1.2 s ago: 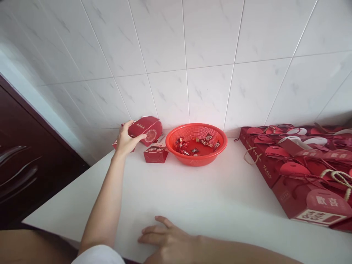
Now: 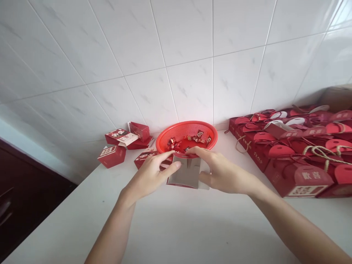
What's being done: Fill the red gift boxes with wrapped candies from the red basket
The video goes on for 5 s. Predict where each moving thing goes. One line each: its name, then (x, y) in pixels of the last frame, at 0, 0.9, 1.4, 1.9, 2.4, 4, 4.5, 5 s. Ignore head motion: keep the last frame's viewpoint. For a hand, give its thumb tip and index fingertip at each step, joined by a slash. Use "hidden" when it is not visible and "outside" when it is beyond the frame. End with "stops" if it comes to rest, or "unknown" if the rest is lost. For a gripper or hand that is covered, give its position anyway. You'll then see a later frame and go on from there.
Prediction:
red gift box with round gold emblem: (186, 172) (196, 181) stops
handful of wrapped candies: hidden hidden hidden hidden hidden (216, 133) (214, 135) (212, 140)
left hand: (180, 162)/(181, 152) (191, 196)/(189, 161) (189, 178)/(190, 158) unknown
right hand: (205, 173)/(186, 160) (212, 180)/(193, 160) (202, 160)/(201, 161) (194, 149)/(201, 159) (196, 149)/(200, 158) (216, 125)/(217, 129) (213, 126)/(215, 130) (208, 131)/(211, 135)

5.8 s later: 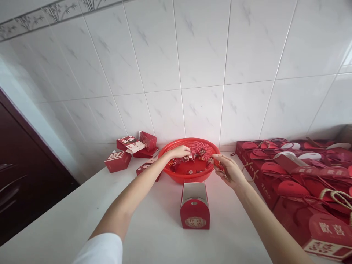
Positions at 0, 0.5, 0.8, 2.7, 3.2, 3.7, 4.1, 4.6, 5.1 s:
handful of wrapped candies: (216, 163) (216, 163) (217, 162) (218, 167) (218, 167) (220, 170) (196, 181) (194, 185) hidden
red and gold candy packets: hidden hidden hidden hidden (178, 164) (187, 148) (189, 157) (182, 161) (190, 175)
left hand: (192, 158)/(189, 160) (194, 171)/(196, 171) (189, 158)/(190, 157) (184, 152)/(182, 152) (182, 164)/(180, 159) (187, 153)/(188, 146) (188, 166)/(191, 157) (177, 171)/(182, 162) (190, 181)/(193, 172)
right hand: (213, 155)/(215, 159) (212, 156)/(214, 158) (217, 156)/(216, 156) (219, 166)/(214, 154) (215, 164)/(215, 155) (211, 157)/(211, 157) (191, 176)/(195, 179) (192, 176)/(186, 175) (192, 173)/(192, 167)

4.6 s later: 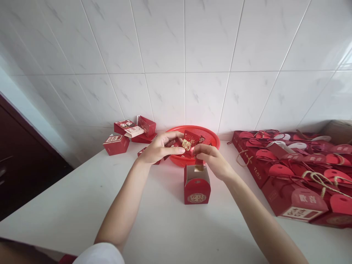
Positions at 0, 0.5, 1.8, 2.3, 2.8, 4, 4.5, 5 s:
red gift box with round gold emblem: (197, 186) (197, 186) (197, 186) (196, 185) (197, 184) (202, 195) (200, 193) (201, 192)
red and gold candy packets: (189, 142) (197, 155) (201, 161) hidden hidden hidden hidden hidden
left hand: (186, 151)/(189, 143) (197, 160)/(198, 153) unknown
right hand: (197, 157)/(192, 155) (201, 151)/(199, 147) (208, 152)/(202, 153) (203, 164)/(194, 166) (209, 172)/(202, 168) (205, 187)/(207, 174) (207, 188)/(203, 183) (208, 186)/(204, 181)

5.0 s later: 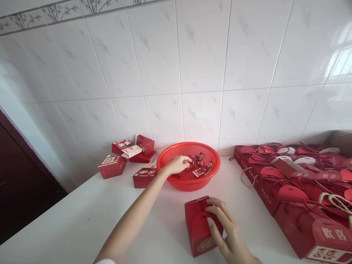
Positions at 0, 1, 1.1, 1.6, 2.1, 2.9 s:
red gift box with round gold emblem: (203, 225) (207, 216) (208, 215) (209, 212) (222, 219) outside
left hand: (191, 167)/(193, 166) (207, 210)/(202, 206) (207, 208)/(203, 206) (206, 207)/(208, 204) (208, 220)/(215, 206) (185, 188)/(188, 179)
right hand: (211, 218)/(205, 212) (214, 211)/(214, 202) (211, 214)/(213, 202) (205, 221)/(208, 201) (220, 236)/(219, 211) outside

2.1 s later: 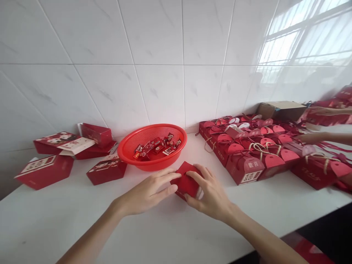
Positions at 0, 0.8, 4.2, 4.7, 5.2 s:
red gift box with round gold emblem: (188, 181) (306, 177) hidden hidden hidden
red gift box with cream label: (45, 171) (45, 171) outside (14, 170) (50, 132)
left hand: (176, 186)/(182, 174) (151, 166)/(154, 158) outside (18, 171)/outside (36, 154)/(49, 145)
right hand: (187, 194)/(186, 177) (304, 177)/(306, 169) unknown

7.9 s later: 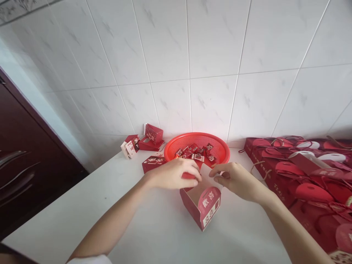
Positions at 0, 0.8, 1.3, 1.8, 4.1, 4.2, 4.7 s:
red gift box with cream label: (201, 199) (203, 209) (204, 209) (202, 203) stops
left hand: (198, 182)/(202, 185) (196, 206)/(192, 186) (179, 223)/(192, 183) (185, 208)/(194, 177) (195, 155)/(195, 151) (196, 156)/(196, 152) (192, 151)/(196, 147)
right hand: (216, 176)/(209, 180) (210, 194)/(214, 188) (223, 230)/(218, 193) (216, 206)/(216, 182) (213, 151)/(210, 148) stops

